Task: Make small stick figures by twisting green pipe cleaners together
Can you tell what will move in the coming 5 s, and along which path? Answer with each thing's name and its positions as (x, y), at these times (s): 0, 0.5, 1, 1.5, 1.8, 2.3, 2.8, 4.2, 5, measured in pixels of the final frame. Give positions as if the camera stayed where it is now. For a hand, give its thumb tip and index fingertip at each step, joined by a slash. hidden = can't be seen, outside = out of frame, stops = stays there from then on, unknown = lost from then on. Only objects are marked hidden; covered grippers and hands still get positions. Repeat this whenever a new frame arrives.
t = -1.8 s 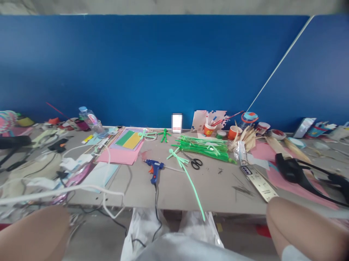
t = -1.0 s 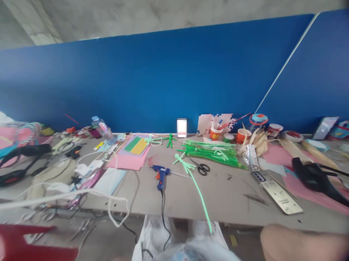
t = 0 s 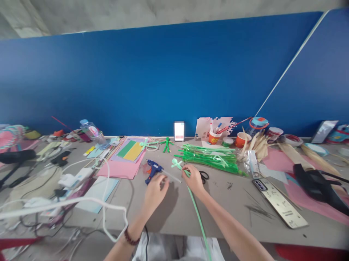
light green pipe cleaner stick figure: (179, 167) (177, 158) (175, 161) stops
left hand: (167, 179)/(168, 177) (178, 161)/(178, 161) (177, 163)/(177, 164) (177, 163)/(177, 166) (177, 164)/(177, 167) (177, 163)/(178, 164) (177, 164)/(177, 165) (180, 166)/(178, 169) (178, 167)/(176, 167)
right hand: (184, 171)/(182, 170) (183, 162)/(182, 160) (181, 165)/(180, 164) (182, 165)/(180, 165) (180, 166)/(179, 163) (181, 166)/(181, 167) (181, 168)/(178, 167) (183, 165)/(181, 170) (183, 167)/(178, 167)

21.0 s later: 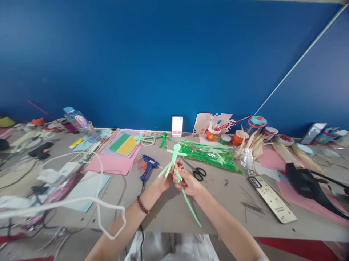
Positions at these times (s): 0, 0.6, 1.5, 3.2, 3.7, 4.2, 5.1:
left hand: (178, 164)/(181, 165) (177, 163)/(176, 164) (175, 168)/(176, 171) unknown
right hand: (176, 168)/(176, 174) (180, 166)/(177, 167) (175, 173)/(175, 175) (180, 164)/(179, 167) (177, 167)/(174, 166) (177, 169)/(176, 175) (178, 163)/(176, 170)

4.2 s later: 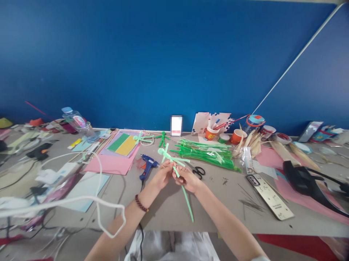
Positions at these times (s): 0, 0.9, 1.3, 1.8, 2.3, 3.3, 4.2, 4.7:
light green pipe cleaner stick figure: (168, 157) (168, 156) (170, 154) (168, 156) (176, 150) (168, 154) (166, 154) (170, 155)
left hand: (175, 165)/(175, 167) (175, 162)/(174, 165) (175, 161)/(176, 162) (176, 166)/(176, 165) (172, 160)/(174, 158) (175, 163)/(175, 165) (176, 163)/(175, 164) (177, 165)/(178, 164)
right hand: (176, 168)/(175, 174) (177, 163)/(175, 169) (180, 164)/(176, 164) (177, 165)/(176, 172) (179, 163)/(178, 167) (176, 165)/(175, 170) (179, 165)/(176, 165) (176, 166)/(177, 172)

